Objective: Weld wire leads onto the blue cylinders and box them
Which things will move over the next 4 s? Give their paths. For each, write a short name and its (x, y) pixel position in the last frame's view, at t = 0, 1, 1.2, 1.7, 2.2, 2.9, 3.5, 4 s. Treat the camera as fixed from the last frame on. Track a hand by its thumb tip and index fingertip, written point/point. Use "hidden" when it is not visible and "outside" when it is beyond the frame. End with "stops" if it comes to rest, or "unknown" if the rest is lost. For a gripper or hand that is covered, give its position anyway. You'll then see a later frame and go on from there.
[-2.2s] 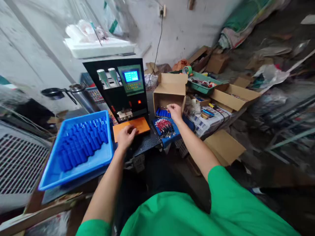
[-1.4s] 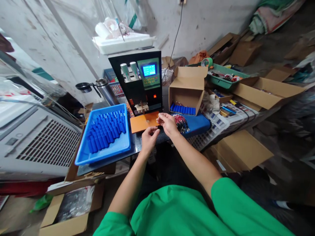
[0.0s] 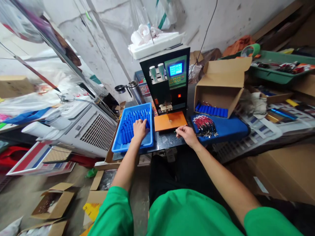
red and black wire lead: (176, 132) (181, 124) (178, 114) (170, 113) (170, 113) (170, 112) (172, 115) (171, 119)
left hand: (147, 128)/(146, 120) (172, 117)/(171, 117) (172, 116)/(172, 115) (171, 116)/(171, 113) (171, 116)/(171, 114) (171, 116)/(170, 113) (172, 116)/(171, 113) (170, 124)/(170, 125)
right hand: (175, 129)/(178, 132) (181, 119)/(183, 123) (177, 112)/(179, 115) (169, 111)/(170, 113) (169, 111)/(169, 113) (169, 111)/(169, 113) (170, 112)/(175, 117) (173, 110)/(176, 115)

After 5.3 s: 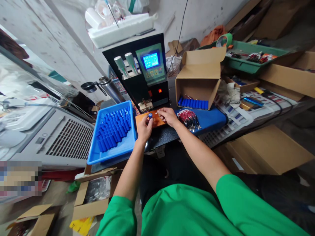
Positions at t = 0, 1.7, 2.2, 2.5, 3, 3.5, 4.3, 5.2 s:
red and black wire lead: (157, 115) (152, 113) (152, 114) (152, 114) (152, 113) (152, 113) (172, 101) hidden
blue cylinder cell: (150, 117) (149, 115) (149, 116) (149, 116) (149, 116) (150, 116) (176, 103) (180, 100)
right hand: (155, 110)/(159, 114) (149, 110)/(153, 113) (149, 110)/(153, 114) unknown

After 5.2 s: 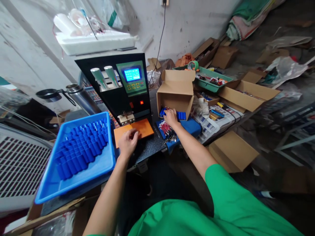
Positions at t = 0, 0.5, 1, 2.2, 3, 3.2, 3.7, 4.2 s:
red and black wire lead: hidden hidden (170, 118) (141, 144) (138, 149) (144, 149) (145, 150) (149, 141)
blue cylinder cell: hidden hidden hidden hidden hidden hidden (101, 145) (133, 130)
left hand: (137, 132)/(136, 131) (138, 131)/(136, 130) (137, 131)/(136, 130) (140, 145)/(140, 143) (123, 147)/(123, 144) (107, 147)/(107, 137) (106, 145)/(104, 141) (137, 131)/(135, 131)
right hand: (165, 114)/(163, 111) (172, 118)/(170, 120) (171, 115)/(170, 117) (140, 144)/(143, 145) (139, 148)/(143, 149) (143, 147)/(146, 148) (145, 147)/(147, 149) (148, 140)/(150, 141)

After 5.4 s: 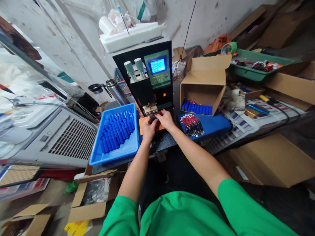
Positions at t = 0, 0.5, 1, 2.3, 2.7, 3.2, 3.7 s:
red and black wire lead: (155, 115) (156, 114) (156, 115) (156, 123) (157, 123) (162, 118) (161, 116)
blue cylinder cell: (153, 118) (153, 118) (154, 118) (156, 118) (156, 118) (158, 122) (154, 119)
left hand: (158, 118)/(158, 115) (158, 118)/(157, 114) (159, 118)/(157, 114) (156, 125)/(157, 125) (155, 127)/(155, 124) (158, 124)/(158, 117) (157, 120)/(157, 121)
right hand: (155, 113)/(155, 116) (155, 113)/(155, 115) (156, 115)/(157, 117) (156, 121)/(158, 122) (157, 120)/(159, 121) (161, 113)/(163, 117) (160, 112)/(163, 116)

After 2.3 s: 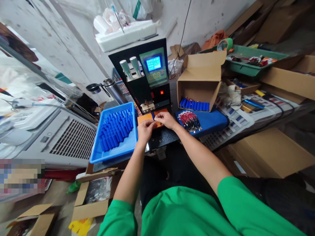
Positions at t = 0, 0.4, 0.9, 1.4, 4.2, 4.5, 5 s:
red and black wire lead: (154, 121) (154, 120) (159, 115) (158, 113) (154, 113) (156, 114) (158, 114)
blue cylinder cell: (153, 115) (153, 115) (155, 119) (152, 116) (151, 115) (153, 116) (160, 112)
left hand: (154, 123)/(155, 123) (153, 124)/(152, 122) (155, 122)/(155, 115) (154, 117)/(154, 118) (154, 117)/(153, 114) stops
right hand: (153, 119)/(156, 119) (154, 117)/(156, 119) (158, 110)/(160, 114) (157, 109)/(160, 114) (152, 111)/(154, 114) (157, 113)/(157, 113) (158, 113)/(159, 111)

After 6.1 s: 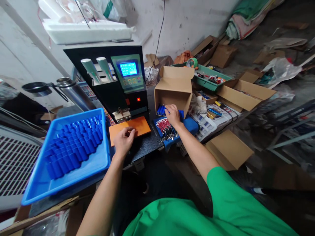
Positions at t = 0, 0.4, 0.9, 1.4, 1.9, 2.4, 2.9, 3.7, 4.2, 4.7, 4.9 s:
red and black wire lead: hidden hidden hidden hidden hidden hidden hidden (169, 119) (174, 109) (154, 124) (147, 131)
left hand: (134, 130)/(133, 129) (133, 130)/(133, 129) (134, 129)/(132, 129) (133, 129)/(133, 129) (133, 129)/(133, 129) (133, 129)/(133, 129) (134, 129)/(133, 129) (133, 129)/(133, 130) (134, 129)/(133, 130) (143, 137)/(142, 134) (145, 139)/(144, 137)
right hand: (166, 109)/(164, 107) (169, 117)/(167, 119) (171, 118)/(169, 120) (170, 119)/(168, 120) (171, 117)/(169, 118) (169, 117)/(168, 117) (170, 118)/(170, 118) (169, 118)/(170, 119) (171, 104)/(173, 106) (152, 113)/(154, 117) (144, 120)/(147, 124)

